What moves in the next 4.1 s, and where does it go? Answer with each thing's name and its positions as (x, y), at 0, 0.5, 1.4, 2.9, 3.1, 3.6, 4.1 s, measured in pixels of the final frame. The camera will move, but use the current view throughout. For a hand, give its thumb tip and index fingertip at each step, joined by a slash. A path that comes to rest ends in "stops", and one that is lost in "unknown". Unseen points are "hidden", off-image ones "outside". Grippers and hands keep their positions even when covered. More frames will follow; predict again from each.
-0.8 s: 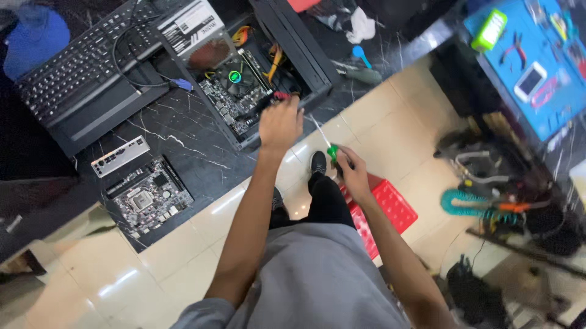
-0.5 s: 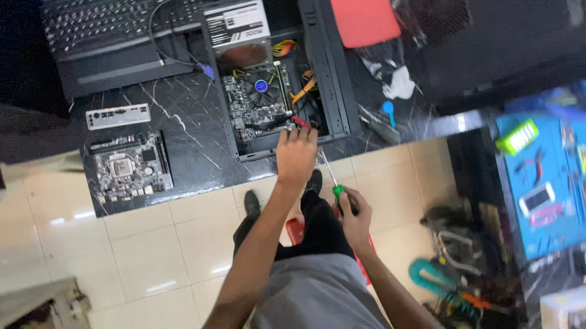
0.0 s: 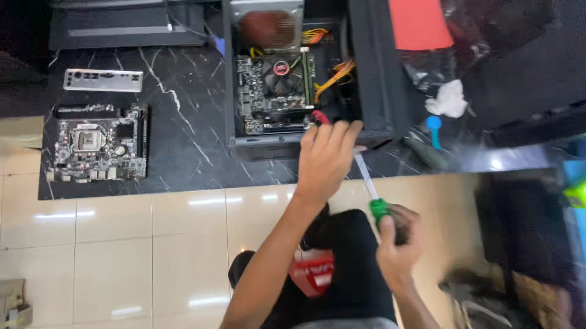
green and black screwdriver: (378, 207) (403, 221) (397, 218) (390, 209) (393, 205) (393, 229) (390, 212)
left hand: (365, 147)/(356, 128) (365, 155)/(353, 135) (375, 152)/(359, 133) (384, 193)/(397, 190) (384, 184)/(401, 181) (396, 251)/(411, 218) (388, 218)/(379, 203)
right hand: (389, 221)/(391, 213) (403, 229)/(432, 233) (386, 225)/(407, 253) (377, 241)/(383, 233) (378, 240)/(392, 227) (376, 231)/(385, 229) (384, 244)/(403, 230)

